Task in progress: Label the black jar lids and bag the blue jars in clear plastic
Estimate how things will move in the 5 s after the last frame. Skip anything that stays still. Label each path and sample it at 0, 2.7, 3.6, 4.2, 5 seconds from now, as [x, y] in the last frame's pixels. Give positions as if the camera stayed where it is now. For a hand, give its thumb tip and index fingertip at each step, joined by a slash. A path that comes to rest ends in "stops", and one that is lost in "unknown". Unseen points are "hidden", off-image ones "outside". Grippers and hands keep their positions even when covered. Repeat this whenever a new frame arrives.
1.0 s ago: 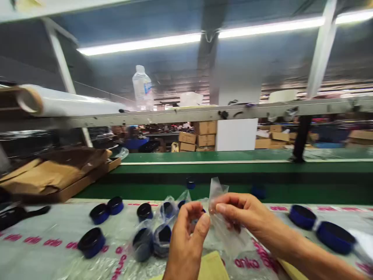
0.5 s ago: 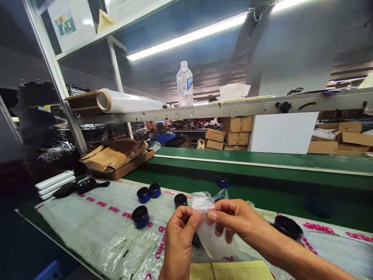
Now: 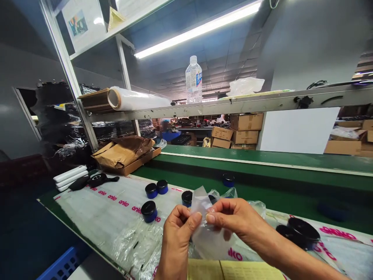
clear plastic bag: [207, 224] [191, 245] [189, 202] [190, 198] [177, 194]
blue jar with black lid: [187, 199] [187, 199] [187, 199] [187, 199] [180, 191]
left hand: [199, 212]/[190, 219] [172, 237]/[170, 243] [182, 198]/[180, 203] [180, 203]/[182, 204] [177, 192]/[177, 194]
right hand: [205, 216]/[211, 223] [186, 224]/[196, 233] [193, 192]/[197, 197] [192, 193]/[195, 193] [179, 181]/[183, 185]

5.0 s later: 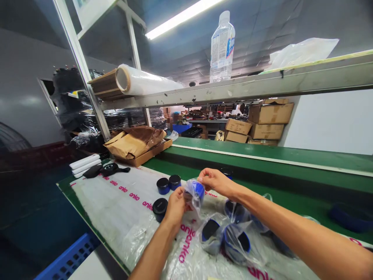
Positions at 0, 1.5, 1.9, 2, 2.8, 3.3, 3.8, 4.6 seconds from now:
clear plastic bag: [194, 195] hidden hidden hidden [204, 200] stops
blue jar with black lid: [196, 191] hidden hidden hidden [215, 219] hidden hidden hidden
clear plastic bag: hidden hidden hidden hidden outside [197, 249] [166, 216] [154, 192]

